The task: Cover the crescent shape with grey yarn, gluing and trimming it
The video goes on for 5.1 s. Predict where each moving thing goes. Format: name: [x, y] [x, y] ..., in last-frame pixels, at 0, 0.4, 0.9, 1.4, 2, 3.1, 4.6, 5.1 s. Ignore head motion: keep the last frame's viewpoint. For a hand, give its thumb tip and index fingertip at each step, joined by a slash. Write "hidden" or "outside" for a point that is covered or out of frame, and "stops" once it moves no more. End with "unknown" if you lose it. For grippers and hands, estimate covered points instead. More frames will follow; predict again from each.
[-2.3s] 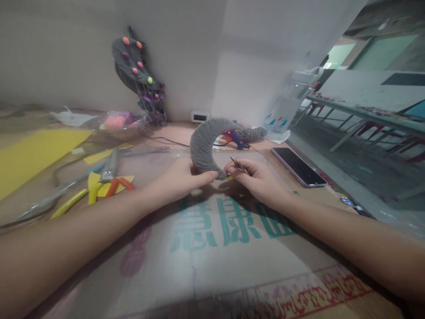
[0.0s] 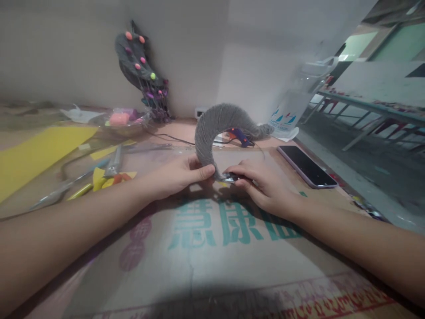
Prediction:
grey yarn-wrapped crescent: [216, 120] [220, 124] [222, 127] [223, 128] [221, 133] [221, 130] [229, 137] [188, 157]
small black thread snips: [232, 177] [230, 179] [230, 181] [230, 178] [230, 178] [231, 178] [246, 186] [250, 178]
left hand: [218, 169]/[218, 174] [219, 172]/[218, 179] [219, 175]/[217, 180] [221, 171]/[219, 175] [220, 171]/[217, 175] [219, 169]/[215, 176] [226, 177]/[222, 174] [216, 167]/[222, 161]
right hand: [235, 181]/[224, 176] [234, 183]/[221, 178] [235, 183]/[223, 180] [236, 181]/[225, 175] [236, 182]/[226, 176] [237, 183]/[227, 175] [230, 186]/[230, 187] [228, 180]/[231, 178]

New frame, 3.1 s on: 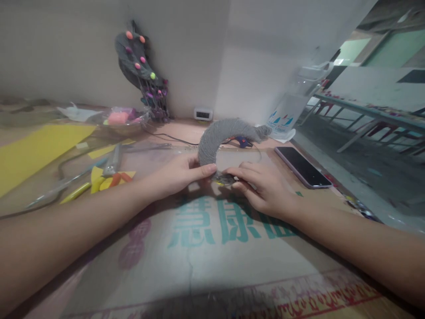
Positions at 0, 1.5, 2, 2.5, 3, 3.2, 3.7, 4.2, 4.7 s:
grey yarn-wrapped crescent: [221, 131] [229, 138] [188, 157] [189, 150] [181, 144] [166, 137] [167, 134] [172, 138] [188, 146]
small black thread snips: [230, 178] [244, 186] [248, 178] [246, 175] [274, 146] [274, 146] [242, 168] [255, 190] [231, 178]
left hand: [218, 169]/[214, 175] [225, 177]/[222, 174] [215, 167]/[221, 161] [220, 163]/[212, 184] [214, 151]/[207, 172] [195, 134]/[196, 153] [196, 135]/[196, 152] [203, 140]/[200, 160] [219, 164]/[206, 190]
right hand: [236, 183]/[226, 175] [229, 186]/[229, 187] [227, 180]/[230, 178] [221, 181]/[231, 187] [254, 143]/[248, 160] [251, 151]/[254, 173] [235, 175]/[222, 179] [245, 192]/[234, 224] [236, 183]/[223, 172]

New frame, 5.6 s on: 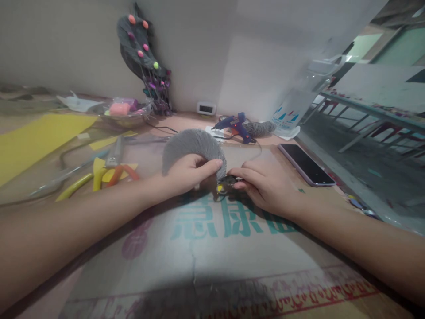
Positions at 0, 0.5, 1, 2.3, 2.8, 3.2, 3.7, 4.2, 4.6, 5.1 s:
grey yarn-wrapped crescent: [193, 142] [194, 143] [195, 144] [195, 143] [195, 143] [195, 144] [195, 144] [195, 144] [200, 144] [218, 132]
small black thread snips: [230, 180] [229, 181] [230, 181] [231, 179] [230, 180] [227, 181] [226, 181] [236, 173] [242, 170] [256, 157]
left hand: [224, 162]/[208, 184] [224, 163]/[209, 184] [223, 164]/[208, 184] [224, 160]/[209, 183] [222, 161]/[211, 181] [221, 163]/[209, 183] [221, 163]/[208, 184] [222, 162]/[206, 183] [226, 162]/[209, 184] [221, 169]/[219, 182]
right hand: [235, 183]/[228, 176] [233, 183]/[228, 176] [235, 183]/[229, 176] [236, 183]/[229, 176] [235, 184]/[228, 174] [231, 185]/[227, 177] [230, 186]/[228, 177] [240, 177]/[231, 168] [222, 179]/[228, 182] [235, 165]/[242, 169]

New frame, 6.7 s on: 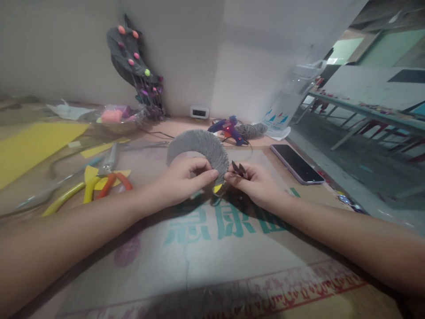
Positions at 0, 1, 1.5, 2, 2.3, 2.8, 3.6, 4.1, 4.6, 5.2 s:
small black thread snips: [240, 171] [234, 171] [233, 172] [241, 168] [239, 168] [239, 168] [237, 170] [240, 163] [225, 179] [224, 181]
left hand: [219, 172]/[204, 185] [217, 169]/[204, 180] [216, 167]/[204, 179] [219, 175]/[209, 190] [223, 180]/[209, 190] [221, 180]/[214, 189] [219, 173]/[210, 189] [215, 167]/[204, 185] [215, 168]/[206, 187] [215, 169]/[204, 189]
right hand: [222, 175]/[232, 183] [232, 175]/[224, 170] [234, 175]/[227, 171] [223, 177]/[231, 182] [222, 177]/[229, 181] [223, 176]/[232, 182] [220, 182]/[224, 182] [241, 167]/[228, 166] [232, 182]/[224, 177] [231, 181]/[224, 177]

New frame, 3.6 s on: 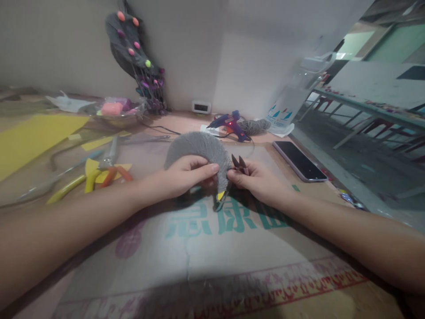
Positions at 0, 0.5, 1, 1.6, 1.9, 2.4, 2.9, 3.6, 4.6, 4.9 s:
grey yarn-wrapped crescent: [201, 145] [197, 141] [197, 141] [196, 144] [196, 145] [196, 144] [196, 145] [196, 145] [206, 141] [208, 138]
small black thread snips: [240, 166] [243, 158] [227, 174] [225, 176] [224, 177] [229, 171] [224, 178] [224, 179] [241, 164] [243, 163]
right hand: [222, 177]/[226, 178] [244, 163]/[230, 161] [234, 177]/[226, 173] [233, 177]/[226, 173] [233, 177]/[226, 174] [235, 176]/[228, 171] [231, 180]/[224, 175] [230, 179]/[224, 177] [224, 172]/[229, 176] [227, 169]/[228, 175]

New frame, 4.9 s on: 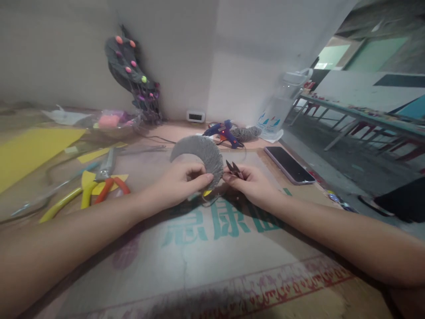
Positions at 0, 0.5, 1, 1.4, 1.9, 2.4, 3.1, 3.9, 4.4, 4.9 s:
grey yarn-wrapped crescent: [201, 148] [199, 149] [198, 148] [198, 148] [198, 149] [198, 149] [201, 152] [195, 158] [191, 162] hidden
small black thread snips: [234, 170] [233, 170] [233, 166] [226, 169] [225, 170] [239, 166] [234, 171] [229, 173] [228, 177] [225, 180]
left hand: [213, 177]/[200, 188] [215, 177]/[199, 187] [213, 170]/[199, 181] [213, 169]/[200, 182] [213, 172]/[199, 184] [213, 174]/[200, 189] [215, 178]/[206, 191] [209, 185]/[203, 189] [222, 186]/[220, 184] unknown
right hand: [220, 176]/[221, 181] [218, 177]/[224, 180] [232, 172]/[223, 164] [230, 174]/[222, 166] [230, 174]/[223, 168] [226, 172]/[225, 166] [218, 180]/[224, 182] [218, 181]/[222, 186] [216, 186]/[219, 188] [216, 187]/[216, 186]

